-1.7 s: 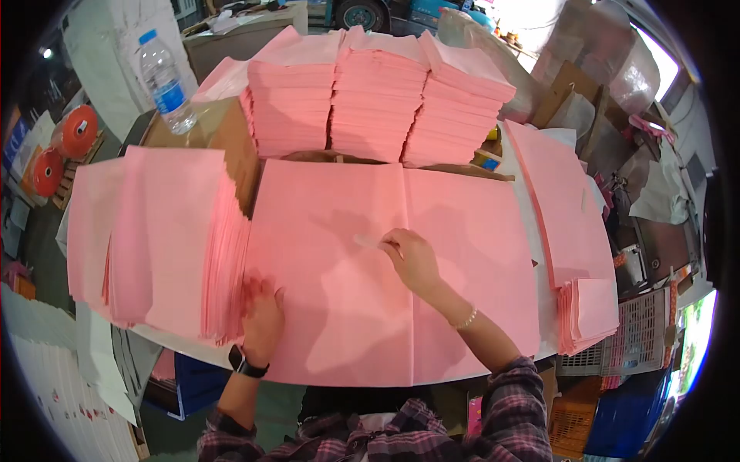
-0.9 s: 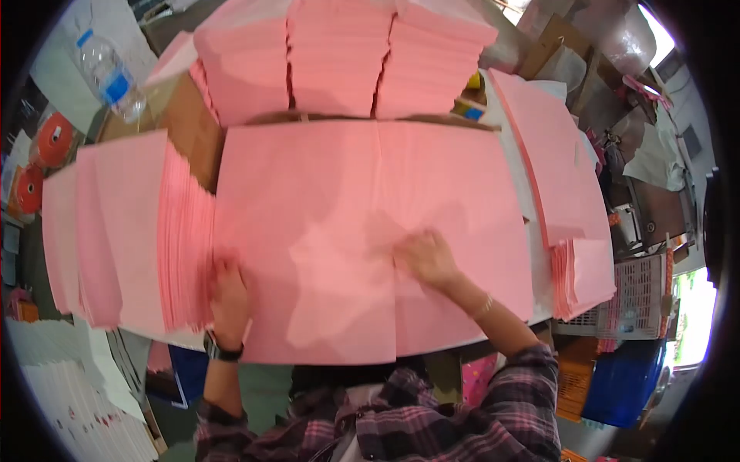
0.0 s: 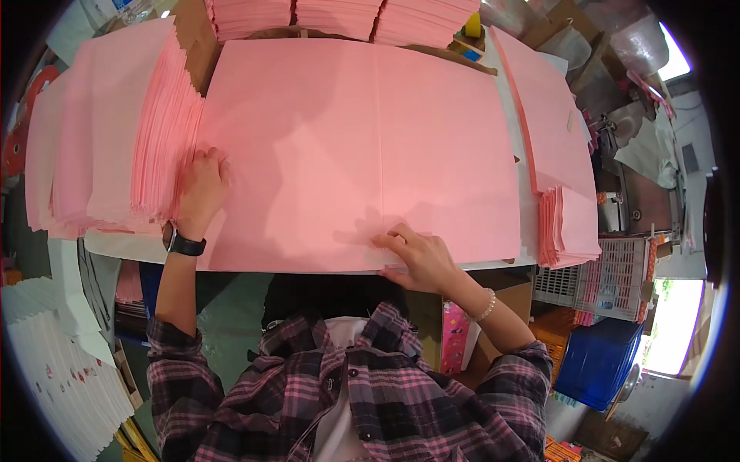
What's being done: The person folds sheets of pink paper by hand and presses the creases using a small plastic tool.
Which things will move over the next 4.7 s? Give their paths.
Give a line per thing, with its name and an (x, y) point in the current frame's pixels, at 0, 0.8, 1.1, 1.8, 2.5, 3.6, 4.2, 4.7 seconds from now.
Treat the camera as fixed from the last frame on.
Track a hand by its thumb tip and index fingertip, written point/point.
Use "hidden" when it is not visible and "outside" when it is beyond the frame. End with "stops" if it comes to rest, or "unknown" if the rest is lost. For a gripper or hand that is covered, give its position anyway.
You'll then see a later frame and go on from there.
small white plastic creasing tool: (384, 243) hidden hidden (441, 191) (441, 190) hidden hidden hidden
pink paper sheet: (291, 156) (333, 175) (338, 150) (337, 147) (342, 145) (354, 143) (352, 146) (347, 148)
left hand: (222, 160)/(217, 156) (215, 188)/(249, 189) (246, 183)/(249, 171) (243, 173)/(236, 172) (251, 152)/(236, 127) (352, 193)/(359, 152) (348, 161)/(357, 148) (353, 168)/(351, 144)
right hand: (387, 272)/(381, 244) (499, 149)/(486, 150) (438, 136)/(422, 154) (418, 192)/(423, 200) (418, 188)/(427, 199) (447, 205)/(443, 209) (415, 218)/(417, 218) (273, 329)/(261, 320)

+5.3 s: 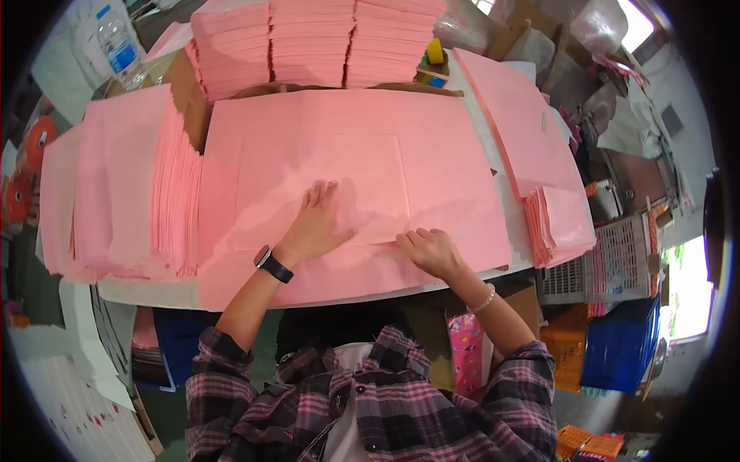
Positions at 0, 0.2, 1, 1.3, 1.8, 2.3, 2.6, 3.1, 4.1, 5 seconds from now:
small white plastic creasing tool: hidden (391, 280) (386, 194) (386, 194) (385, 193) (384, 194) (386, 194) (389, 190) hidden (344, 261)
pink paper sheet: (321, 191) (329, 232) (284, 215) (289, 216) (287, 216) (287, 216) (288, 216) (289, 217) (290, 215) (132, 231)
left hand: (350, 229)/(335, 187) (341, 287)/(345, 244) (266, 247)/(282, 244) (271, 244)/(277, 243) (266, 252)/(245, 238) (266, 253)/(247, 238) (263, 249)/(244, 236) (259, 251)/(244, 214) (274, 278)/(248, 215) (155, 244)/(150, 223)
right hand: (409, 251)/(404, 243) (393, 281)/(395, 273) (372, 204)/(371, 204) (367, 202)/(373, 206) (370, 205)/(373, 206) (374, 206)/(376, 204) (374, 206)/(377, 204) (379, 195)/(385, 194) (431, 198)/(432, 193) (331, 284)/(331, 271)

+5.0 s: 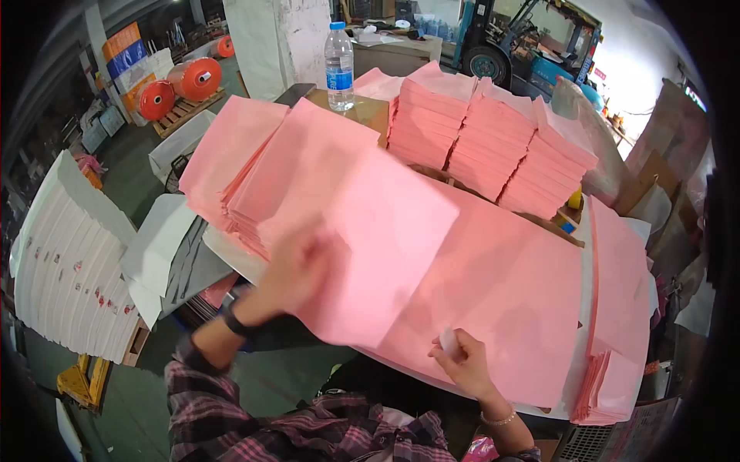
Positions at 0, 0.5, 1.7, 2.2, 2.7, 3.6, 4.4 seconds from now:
small white plastic creasing tool: (449, 343) (442, 351) (551, 434) (551, 423) (549, 424) (551, 421) (540, 393)
pink paper sheet: (370, 245) (317, 173) (370, 191) stops
pink paper sheet: (474, 289) (474, 289) (474, 289) (474, 289) (474, 289) (552, 337) (542, 329)
left hand: (325, 250)/(327, 232) (280, 150)/(275, 132) (509, 409)/(532, 379) (511, 401)/(530, 371) (529, 405)/(548, 378) (526, 407)/(548, 379) (524, 402)/(536, 374)
right hand: (430, 355)/(434, 345) (431, 361)/(436, 356) (548, 427)/(547, 423) (547, 418)/(543, 415) (544, 418)/(542, 415) (551, 415)/(556, 414) (535, 403)/(556, 400)

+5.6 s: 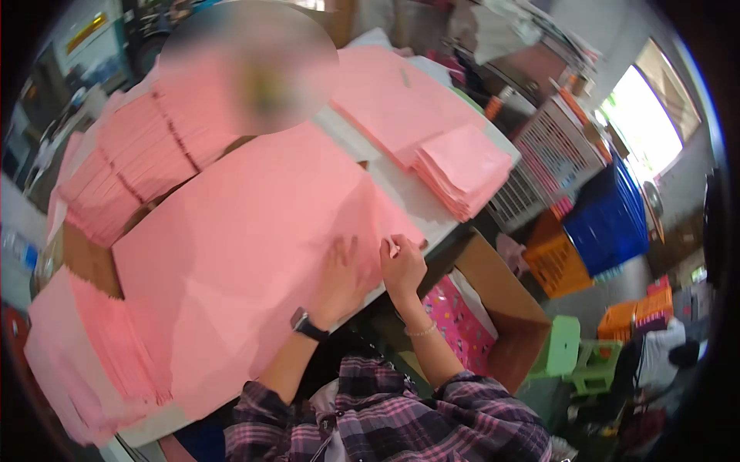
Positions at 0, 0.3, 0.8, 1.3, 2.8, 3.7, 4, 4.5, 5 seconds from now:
small white plastic creasing tool: (393, 248) hidden hidden hidden (194, 289) hidden hidden (304, 345) (333, 290)
pink paper sheet: (260, 254) (240, 266) (207, 285) (204, 294) (199, 295) (201, 295) (212, 296) (205, 297) (246, 329)
left hand: (362, 274)/(350, 239) (190, 337)/(171, 317) (177, 362)/(152, 346) (158, 352)/(151, 334) (186, 335)/(152, 333) (176, 338)/(155, 336) (178, 336)/(156, 336) (179, 334)/(156, 337) (223, 387)/(224, 365)
right hand: (386, 241)/(396, 241) (304, 294)/(298, 285) (242, 363)/(231, 358) (213, 394)/(204, 386) (207, 295)/(210, 289) (318, 321)/(303, 318) (330, 330)/(321, 322) (313, 341)/(292, 329) (322, 327)/(313, 323)

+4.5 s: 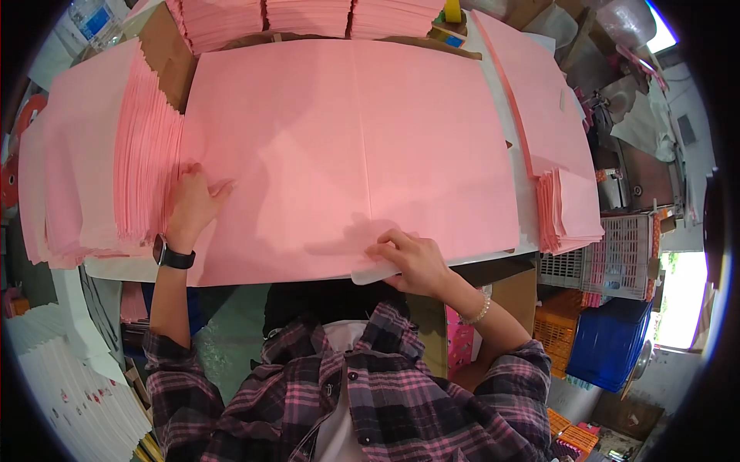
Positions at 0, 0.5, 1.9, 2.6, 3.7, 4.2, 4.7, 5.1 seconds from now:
small white plastic creasing tool: (375, 274) (492, 253) (429, 172) (429, 174) hidden (378, 214) (380, 250) (449, 159)
pink paper sheet: (281, 159) (323, 222) (311, 144) (314, 141) (319, 141) (312, 150) (320, 180) (349, 190)
left hand: (232, 184)/(199, 173) (252, 270)/(267, 245) (224, 174)/(214, 165) (327, 169)/(320, 165) (333, 154)/(311, 165) (337, 208)/(321, 163) (327, 239)/(323, 201) (290, 242)/(293, 229)
right hand: (384, 274)/(375, 251) (457, 280)/(444, 269) (405, 184)/(412, 184) (406, 179)/(412, 183) (242, 233)/(244, 225) (383, 235)/(387, 208) (383, 256)/(379, 243) (421, 170)/(412, 165)

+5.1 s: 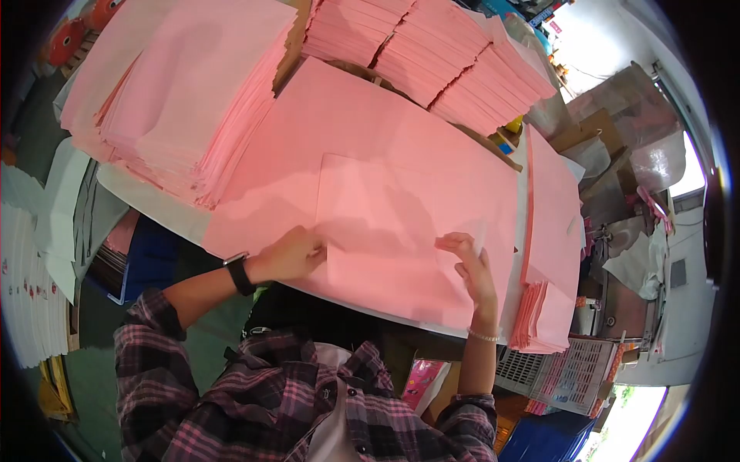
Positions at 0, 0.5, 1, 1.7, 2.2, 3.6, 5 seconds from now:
small white plastic creasing tool: (480, 244) (456, 239) (456, 237) (423, 240) (396, 241) (402, 257) (492, 364)
pink paper sheet: (387, 237) (378, 202) (377, 202) (379, 207) (376, 201) (205, 69) (293, 69)
left hand: (326, 256)/(331, 248) (334, 203)/(325, 223) (319, 209)/(315, 180) (321, 241)/(340, 175) (351, 262)/(360, 270) (191, 16)/outside (450, 334)/(477, 304)
right hand: (457, 244)/(450, 238) (432, 240)/(437, 235) (433, 237)/(437, 235) (443, 267)/(444, 265) (410, 252)/(409, 239) (388, 269)/(388, 268) (490, 356)/(484, 353)

